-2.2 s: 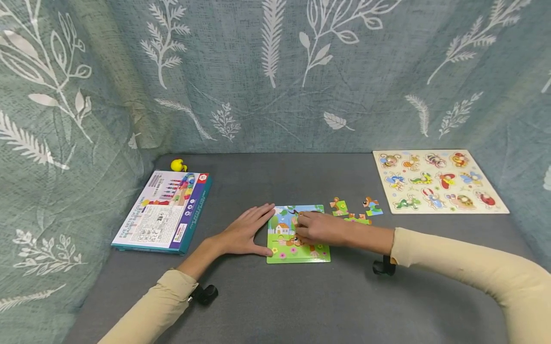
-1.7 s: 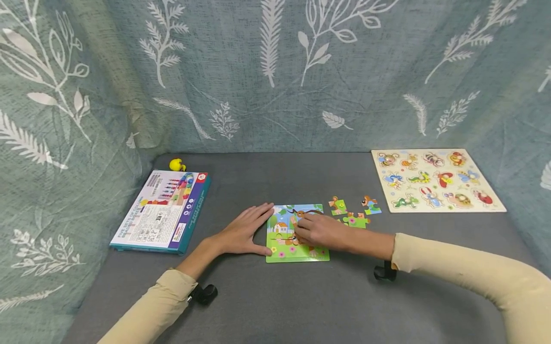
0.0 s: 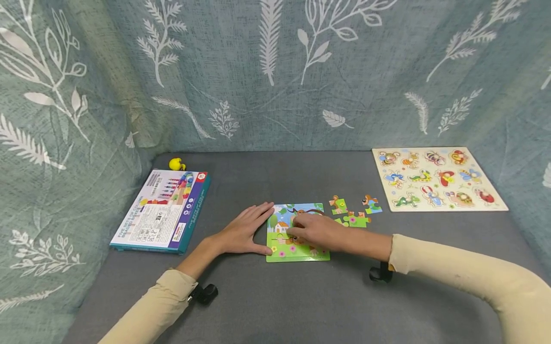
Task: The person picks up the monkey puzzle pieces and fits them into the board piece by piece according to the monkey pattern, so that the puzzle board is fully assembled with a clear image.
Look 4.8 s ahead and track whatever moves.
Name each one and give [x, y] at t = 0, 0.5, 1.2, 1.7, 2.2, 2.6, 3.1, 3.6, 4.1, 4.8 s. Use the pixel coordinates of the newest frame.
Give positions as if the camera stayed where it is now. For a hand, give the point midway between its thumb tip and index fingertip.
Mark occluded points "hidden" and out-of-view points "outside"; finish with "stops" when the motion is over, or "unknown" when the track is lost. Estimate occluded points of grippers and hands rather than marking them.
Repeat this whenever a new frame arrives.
blue jigsaw piece with monkey's eye: [372, 204] [372, 204] [372, 204] [372, 204] [372, 204] [372, 204] [371, 205] [368, 202] [367, 201] [331, 221]
right hand: [281, 234] [294, 231] [341, 201] [354, 199] [358, 202] [358, 202] [352, 205] [349, 203] [351, 203] [321, 220]

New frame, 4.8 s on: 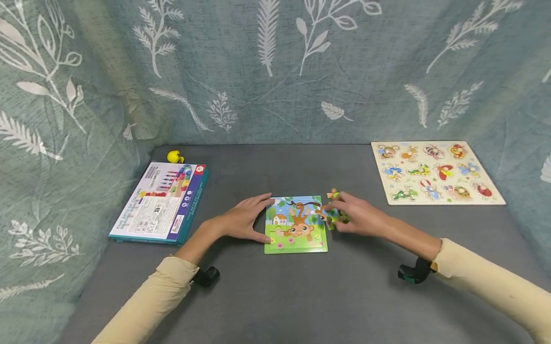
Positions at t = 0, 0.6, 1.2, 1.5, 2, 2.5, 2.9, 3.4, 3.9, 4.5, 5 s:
blue jigsaw piece with monkey's eye: [329, 214] [315, 219] stops
right hand: [319, 214] [305, 223] [302, 224] [302, 223] [303, 223] [303, 224] [302, 225] [314, 208] [323, 199] stops

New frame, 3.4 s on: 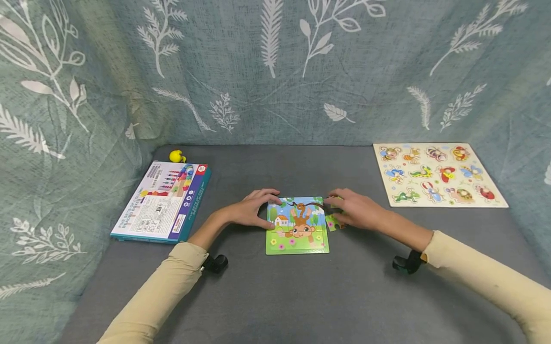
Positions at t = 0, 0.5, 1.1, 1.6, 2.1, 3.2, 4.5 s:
green jigsaw piece with yellow and pink flowers: [333, 223] [333, 223] [333, 223] [333, 223] [333, 223] [322, 224] [281, 239]
right hand: [315, 209] [324, 200] [326, 204] [326, 204] [324, 205] [308, 226] [276, 240]

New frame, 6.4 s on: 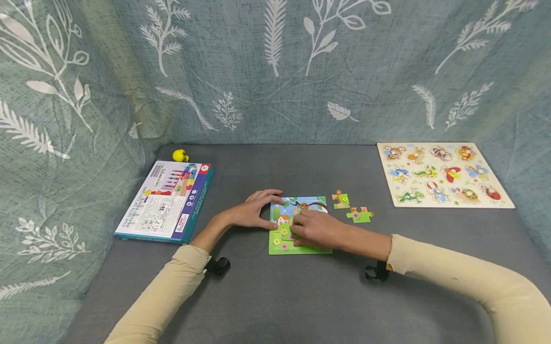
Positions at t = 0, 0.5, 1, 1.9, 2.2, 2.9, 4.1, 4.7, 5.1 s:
right hand: [282, 238] [277, 243] [276, 241] [273, 241] [273, 242] [273, 242] [316, 233] [349, 213] [348, 214]

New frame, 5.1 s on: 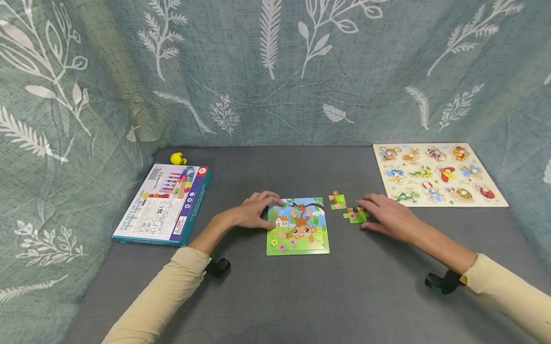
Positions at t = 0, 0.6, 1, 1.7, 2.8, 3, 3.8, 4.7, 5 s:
green jigsaw piece with pink flower: [356, 216] [356, 216] [356, 216] [356, 216] [355, 213] [354, 212] [318, 235] [296, 238] [296, 238]
right hand: [345, 214] [348, 207] [348, 210] [347, 213] [339, 213] [339, 213] [304, 234] [285, 242] [285, 241]

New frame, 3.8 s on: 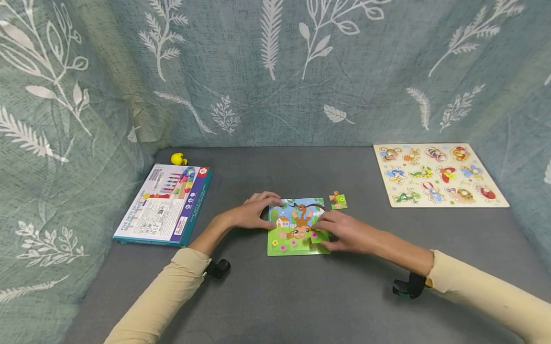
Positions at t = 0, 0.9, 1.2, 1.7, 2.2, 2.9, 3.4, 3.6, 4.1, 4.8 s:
green jigsaw piece with pink flower: [319, 235] [297, 238] [296, 238] [297, 241] stops
green jigsaw piece with monkey's ear: [338, 201] [338, 201] [338, 201] [338, 201] [338, 201] [338, 201] [338, 201] [339, 201] [339, 201] [315, 238]
right hand: [305, 234] [286, 242] [285, 241] [286, 242] [289, 244] [305, 225] [318, 206] [324, 202] [324, 203] [301, 237]

